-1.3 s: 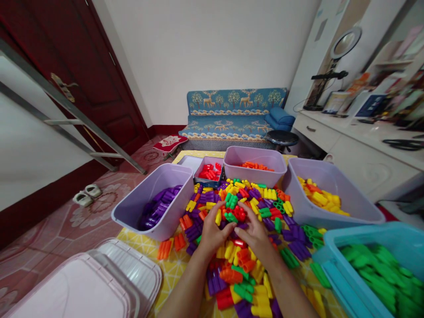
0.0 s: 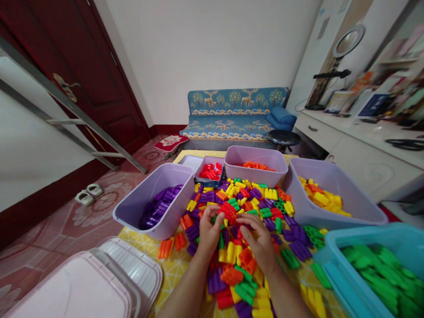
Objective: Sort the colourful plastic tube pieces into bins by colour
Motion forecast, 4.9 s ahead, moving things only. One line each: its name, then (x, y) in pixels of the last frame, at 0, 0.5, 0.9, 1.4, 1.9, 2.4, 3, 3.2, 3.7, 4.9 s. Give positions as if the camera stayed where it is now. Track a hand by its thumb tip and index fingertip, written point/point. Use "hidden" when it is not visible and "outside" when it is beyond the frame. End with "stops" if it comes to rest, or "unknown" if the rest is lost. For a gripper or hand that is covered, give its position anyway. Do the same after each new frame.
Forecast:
red tube piece: (229, 212) (224, 201) (215, 170) hidden hidden hidden hidden hidden hidden hidden
green tube piece: (234, 204) (234, 204) (234, 204) (236, 206) (237, 220) (254, 220) (286, 211) (388, 234) hidden hidden
left hand: (223, 213)/(221, 211) (223, 205)/(218, 204) (219, 182)/(213, 174) (231, 215)/(240, 196) (227, 221)/(241, 212) (240, 222)/(240, 219) (239, 222)/(239, 218) (239, 222)/(240, 218) (239, 226)/(239, 211) (184, 193)/(189, 189)
right hand: (242, 227)/(238, 223) (246, 222)/(239, 217) (243, 223)/(237, 218) (244, 221)/(244, 207) (243, 225)/(241, 210) (249, 222)/(249, 214) (289, 216)/(294, 209) (374, 238)/(364, 222) (253, 226)/(251, 218) (248, 224)/(243, 220)

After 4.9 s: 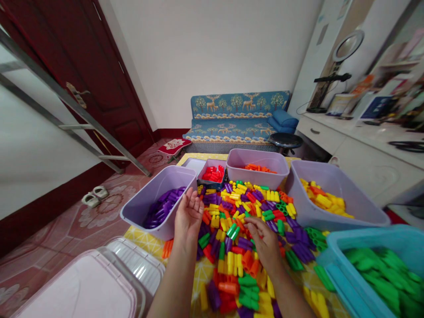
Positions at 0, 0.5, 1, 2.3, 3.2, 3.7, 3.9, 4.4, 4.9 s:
purple tube piece: hidden hidden (239, 221) (188, 188) hidden hidden hidden hidden hidden
left hand: (188, 194)/(192, 190) (226, 211)/(219, 193) (242, 225)/(249, 214) (192, 194)/(187, 194) (214, 213)/(207, 202) (230, 210)/(226, 204) (236, 216)/(237, 212) (243, 230)/(241, 211) (234, 218)/(234, 206)
right hand: (249, 225)/(245, 222) (254, 223)/(252, 214) (249, 226)/(248, 213) (251, 224)/(249, 219) (251, 224)/(248, 219) (251, 224)/(248, 219) (252, 224)/(247, 220) (254, 224)/(252, 216) (260, 221)/(256, 216)

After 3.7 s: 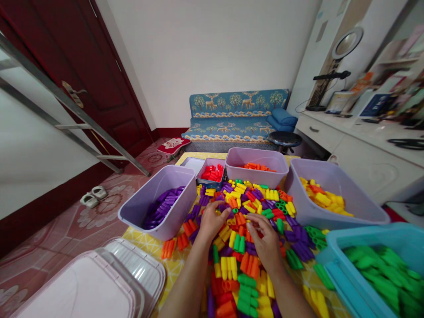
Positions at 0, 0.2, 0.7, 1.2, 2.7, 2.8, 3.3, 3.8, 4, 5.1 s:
left hand: (229, 209)/(225, 203) (235, 215)/(236, 211) (242, 229)/(240, 210) (233, 218)/(233, 205) (236, 221)/(237, 211) (236, 221)/(237, 211) (236, 214)/(234, 213) (236, 215)/(236, 215) (243, 217)/(242, 212) (316, 193)/(313, 179)
right hand: (250, 224)/(246, 218) (250, 223)/(246, 219) (253, 223)/(251, 215) (259, 220)/(255, 215) (294, 209)/(297, 202) (285, 210)/(285, 203) (244, 224)/(240, 215) (257, 226)/(252, 218) (263, 253)/(253, 235) unknown

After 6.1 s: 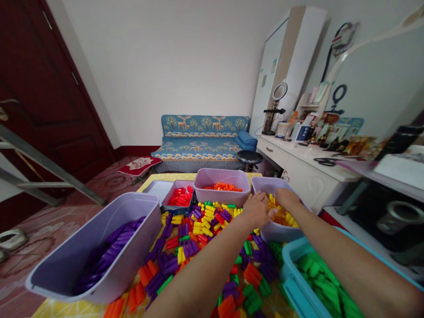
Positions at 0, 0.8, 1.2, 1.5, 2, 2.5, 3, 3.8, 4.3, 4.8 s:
green tube piece: hidden hidden outside (222, 290) (207, 273) (207, 273) (207, 273) (208, 253) (208, 254) (278, 238)
bunch of mixed-colour tube pieces: hidden outside outside (211, 282) (197, 271) (197, 271) (197, 271) hidden hidden hidden
left hand: (275, 209)/(270, 198) outside/(206, 266) outside/(212, 301) (210, 287)/(215, 249) (161, 300)/(157, 274) (159, 308)/(148, 281) (217, 280)/(206, 242) (211, 260)/(212, 242) (214, 262)/(213, 243) (215, 266)/(213, 249)

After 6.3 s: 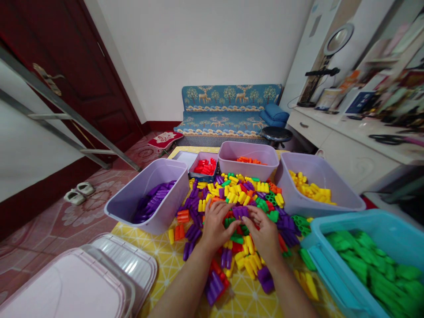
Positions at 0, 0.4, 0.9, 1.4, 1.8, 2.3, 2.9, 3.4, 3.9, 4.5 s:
purple tube piece: (240, 212) (249, 210) (253, 207) (244, 227) (244, 227) (244, 227) (244, 227) (244, 227) (244, 227) hidden
red tube piece: hidden hidden hidden hidden hidden (220, 216) (218, 199) hidden hidden hidden
green tube piece: hidden hidden hidden hidden hidden hidden (262, 205) (262, 205) (257, 211) (249, 215)
left hand: (240, 222)/(236, 207) (228, 213)/(229, 215) (233, 231)/(233, 215) (218, 213)/(224, 207) (219, 214)/(223, 209) (225, 216)/(227, 210) (215, 200)/(215, 196) (221, 191)/(218, 178) (232, 217)/(233, 205) (235, 221)/(237, 209)
right hand: (245, 217)/(247, 208) (253, 213)/(254, 208) (258, 212)/(259, 205) (258, 214)/(254, 211) (253, 219)/(251, 207) (251, 214)/(248, 209) (244, 217)/(240, 214) (246, 217)/(241, 214) (259, 218)/(257, 202) (246, 218)/(246, 209)

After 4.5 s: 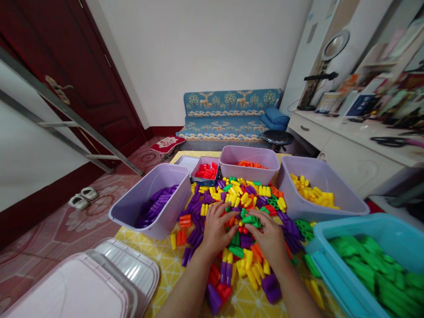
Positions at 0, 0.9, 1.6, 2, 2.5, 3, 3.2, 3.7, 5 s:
green tube piece: (251, 220) (380, 237) hidden hidden hidden hidden hidden hidden hidden
green tube piece: hidden hidden (232, 231) (232, 231) (232, 231) (232, 231) (233, 235) (231, 225) (228, 220)
left hand: (237, 225)/(239, 213) (236, 225)/(238, 214) (232, 219)/(237, 211) (224, 215)/(233, 209) (224, 215)/(233, 209) (224, 215)/(230, 210) (230, 225)/(231, 220) (231, 229)/(235, 221) (227, 225)/(228, 214)
right hand: (248, 222)/(248, 214) (362, 236)/(353, 223) (242, 230)/(239, 213) (243, 224)/(240, 214) (242, 224)/(239, 213) (245, 226)/(242, 212) (247, 224)/(245, 212) (246, 225)/(244, 221) (327, 224)/(317, 214)

